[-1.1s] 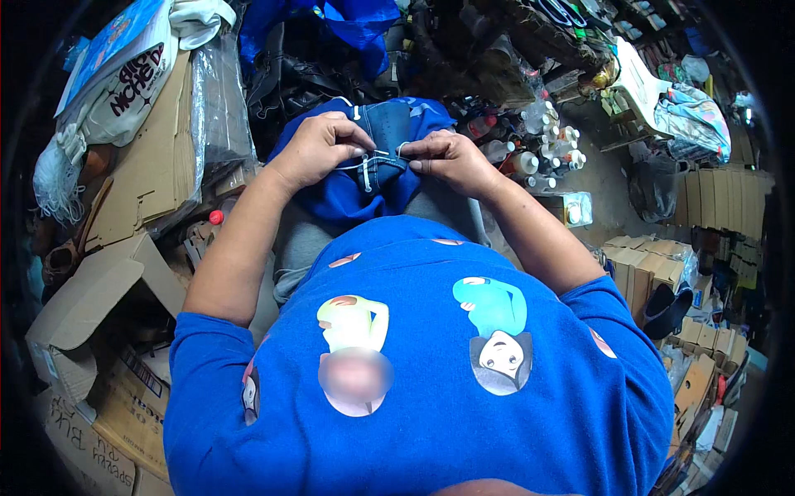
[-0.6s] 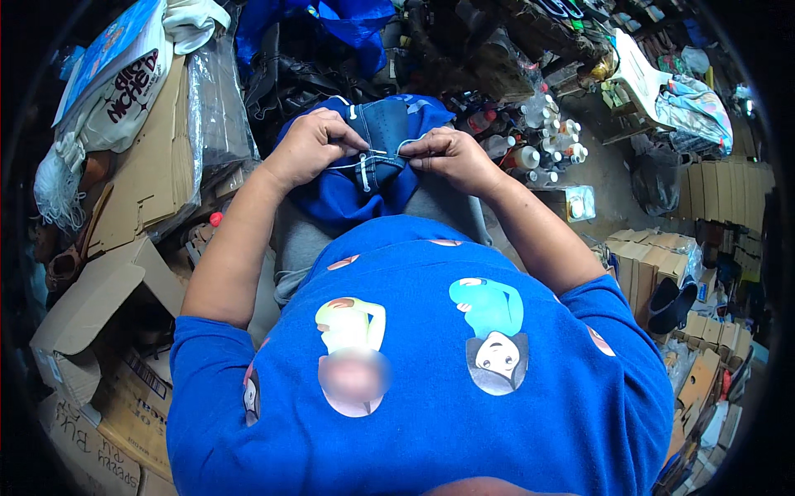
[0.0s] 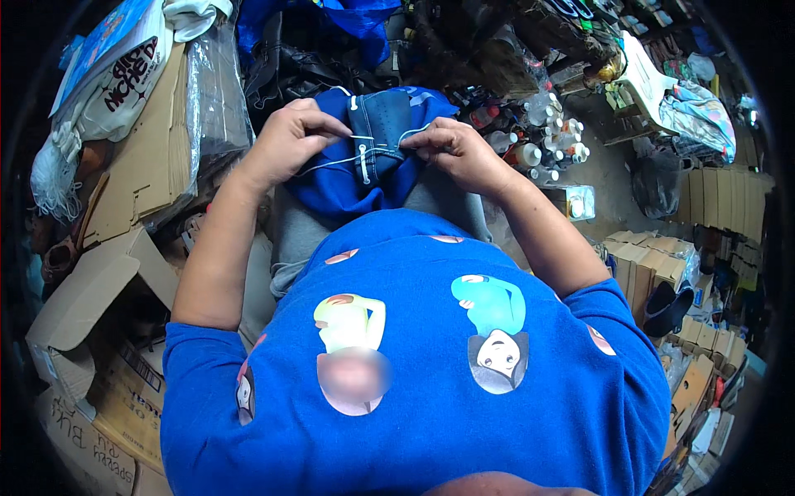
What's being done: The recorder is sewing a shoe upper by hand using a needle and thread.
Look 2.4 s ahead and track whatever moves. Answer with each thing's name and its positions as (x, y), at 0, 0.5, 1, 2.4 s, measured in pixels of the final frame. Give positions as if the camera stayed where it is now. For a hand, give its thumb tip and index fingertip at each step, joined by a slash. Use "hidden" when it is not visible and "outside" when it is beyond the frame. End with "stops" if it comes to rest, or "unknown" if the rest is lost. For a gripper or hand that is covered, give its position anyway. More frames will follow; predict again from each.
left hand: (329, 140)/(343, 129) (344, 146)/(361, 138) (363, 141)/(378, 136) (356, 146)/(353, 139)
right hand: (431, 156)/(404, 146) (428, 150)/(404, 142) (413, 150)/(399, 141) (413, 146)/(417, 141)

